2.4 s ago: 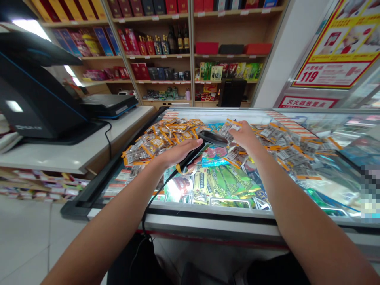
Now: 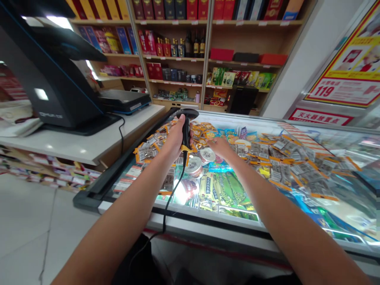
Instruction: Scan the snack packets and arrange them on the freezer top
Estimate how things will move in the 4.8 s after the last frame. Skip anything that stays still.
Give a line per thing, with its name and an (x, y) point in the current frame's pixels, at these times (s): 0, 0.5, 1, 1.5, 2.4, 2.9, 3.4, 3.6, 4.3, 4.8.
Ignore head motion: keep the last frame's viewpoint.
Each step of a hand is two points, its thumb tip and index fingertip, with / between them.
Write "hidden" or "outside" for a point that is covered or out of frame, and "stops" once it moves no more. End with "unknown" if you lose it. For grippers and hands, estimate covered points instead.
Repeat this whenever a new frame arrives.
black corded barcode scanner: (186, 125) (193, 128) (217, 153) (214, 149) (212, 150) (192, 127) (186, 124) (187, 126) (221, 153) (226, 156)
orange-edged clear snack packet: (208, 142) (222, 140) (250, 147) (246, 158) (246, 163) (277, 142) hidden hidden hidden hidden
orange-edged clear snack packet: hidden hidden hidden hidden hidden hidden (199, 139) (201, 137) (248, 135) (249, 134)
left hand: (184, 110)/(193, 125) (192, 114)/(200, 129) (220, 144)/(223, 162) (215, 140)/(222, 158) (214, 142)/(219, 158) (190, 112)/(198, 128) (183, 109)/(195, 124) (184, 109)/(197, 125) (224, 139)/(229, 159) (230, 144)/(233, 163)
right hand: (206, 140)/(209, 145) (223, 139)/(224, 138) (252, 145)/(258, 145) (255, 155)/(260, 155) (257, 158)/(261, 158) (281, 140)/(273, 141) (191, 140)/(201, 137) (196, 140)/(203, 135) (253, 136)/(243, 132) (252, 132)/(242, 131)

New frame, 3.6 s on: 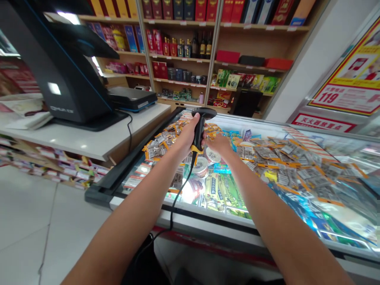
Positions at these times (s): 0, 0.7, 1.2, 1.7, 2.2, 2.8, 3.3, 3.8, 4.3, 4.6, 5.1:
black corded barcode scanner: (200, 126) (235, 154) (240, 157) (194, 123) (190, 121) (221, 143) (232, 152) (215, 132) (199, 126) (199, 127) (215, 135)
orange-edged clear snack packet: (209, 137) (258, 137) (258, 137) hidden hidden hidden hidden hidden hidden hidden hidden
orange-edged clear snack packet: hidden hidden hidden hidden (193, 157) (249, 140) (255, 141) (274, 145) hidden hidden hidden
orange-edged clear snack packet: hidden hidden hidden hidden hidden hidden hidden hidden hidden (215, 134) (242, 133)
left hand: (198, 109)/(209, 125) (239, 140)/(241, 160) (245, 145)/(246, 164) (194, 109)/(205, 123) (188, 106)/(198, 121) (227, 138)/(219, 154) (240, 149)/(227, 162) (219, 122)/(218, 139) (198, 112)/(204, 128) (198, 113)/(205, 127) (221, 126)/(218, 141)
right hand: (205, 140)/(211, 136) (263, 139)/(253, 134) (263, 135)/(251, 133) (235, 142)/(238, 138) (190, 164)/(189, 149) (249, 140)/(253, 129) (261, 134)/(261, 133) (285, 137)/(286, 134) (228, 138)/(224, 128) (218, 134)/(217, 128) (249, 125)/(246, 134)

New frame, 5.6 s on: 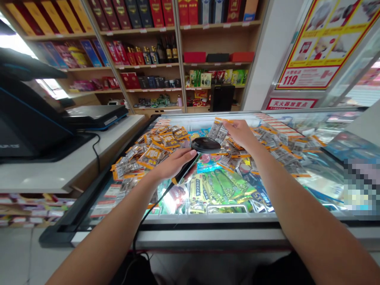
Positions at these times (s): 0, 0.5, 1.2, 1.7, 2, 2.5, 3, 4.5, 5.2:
black corded barcode scanner: (194, 155) (192, 152) (163, 134) (151, 128) (142, 126) (142, 127) (179, 144) (141, 128) (154, 130)
orange-edged clear snack packet: hidden hidden hidden hidden hidden (172, 147) (216, 135) hidden hidden
left hand: (197, 151)/(194, 166) (194, 149)/(191, 163) (158, 120)/(171, 134) (140, 113)/(159, 128) (127, 113)/(150, 125) (131, 114)/(150, 125) (180, 137)/(186, 152) (126, 114)/(148, 124) (145, 116)/(164, 128)
right hand: (222, 121)/(230, 133) (225, 122)/(236, 132) (187, 155)/(189, 149) (208, 150)/(210, 143) (195, 148)/(196, 141) (172, 143)/(170, 142) (214, 125)/(215, 130) (150, 159)/(163, 148) (200, 138)/(204, 134)

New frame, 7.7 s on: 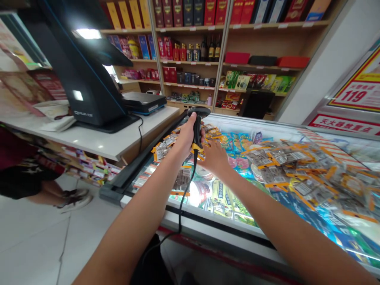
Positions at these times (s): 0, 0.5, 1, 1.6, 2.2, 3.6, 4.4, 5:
black corded barcode scanner: (197, 125) (217, 137) (238, 159) (229, 145) (192, 119) (240, 157) (191, 118) (194, 121)
orange-edged clear snack packet: (201, 156) (249, 144) (266, 147) hidden hidden hidden hidden hidden
orange-edged clear snack packet: (182, 180) (182, 180) (182, 180) (182, 180) (182, 180) (263, 140) hidden hidden
left hand: (195, 109)/(204, 123) (223, 126)/(220, 142) (245, 156)/(238, 168) (235, 137)/(228, 153) (187, 103)/(200, 120) (248, 153)/(239, 164) (187, 101)/(204, 118) (192, 106)/(208, 121)
right hand: (194, 159)/(201, 145) (259, 135)/(253, 138) (274, 139)/(267, 143) (307, 132)/(305, 139) (182, 180)/(184, 165) (266, 133)/(267, 130) (191, 177)/(184, 168) (193, 183)/(196, 167)

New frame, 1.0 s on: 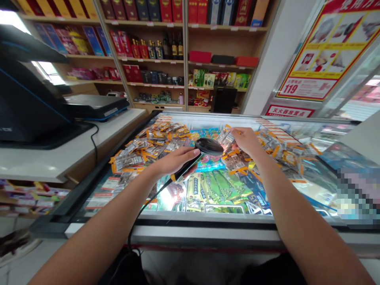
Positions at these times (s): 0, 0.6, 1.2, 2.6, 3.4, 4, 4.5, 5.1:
black corded barcode scanner: (197, 155) (185, 143) (144, 121) (196, 153) (141, 119) (146, 123) (166, 132) (164, 132)
orange-edged clear snack packet: (147, 188) (147, 188) (147, 188) (221, 132) hidden hidden hidden hidden
orange-edged clear snack packet: hidden hidden hidden hidden hidden (166, 177) (206, 130) (211, 134)
left hand: (200, 151)/(198, 163) (189, 134)/(187, 151) (133, 103)/(155, 120) (200, 147)/(198, 159) (131, 101)/(157, 118) (139, 106)/(161, 121) (162, 117)/(174, 137) (162, 117)/(172, 136)
right hand: (230, 130)/(227, 135) (253, 121)/(254, 127) (144, 188)/(148, 170) (222, 126)/(224, 123) (153, 183)/(145, 175) (159, 188)/(163, 170) (200, 137)/(209, 120) (207, 140)/(213, 125)

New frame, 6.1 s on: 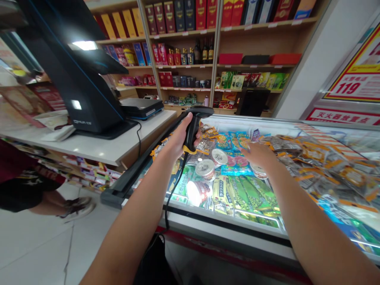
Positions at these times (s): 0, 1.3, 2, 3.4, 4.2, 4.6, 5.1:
black corded barcode scanner: (194, 126) (205, 132) (212, 139) (201, 129) (224, 149) (192, 121) (189, 123)
orange-edged clear snack packet: hidden (227, 143) (240, 140) hidden hidden hidden hidden
orange-edged clear snack packet: hidden hidden hidden (235, 133) (248, 134) hidden hidden
left hand: (191, 109)/(201, 126) (208, 120)/(207, 138) (215, 129)/(214, 148) (203, 116)/(206, 133) (230, 146)/(222, 155) (189, 108)/(197, 123) (185, 110)/(194, 124)
right hand: (242, 149)/(247, 146) (222, 146)/(226, 137) (238, 139)/(244, 130) (242, 127)/(239, 129) (258, 126)/(252, 130) (255, 133)/(258, 130) (207, 133)/(216, 133)

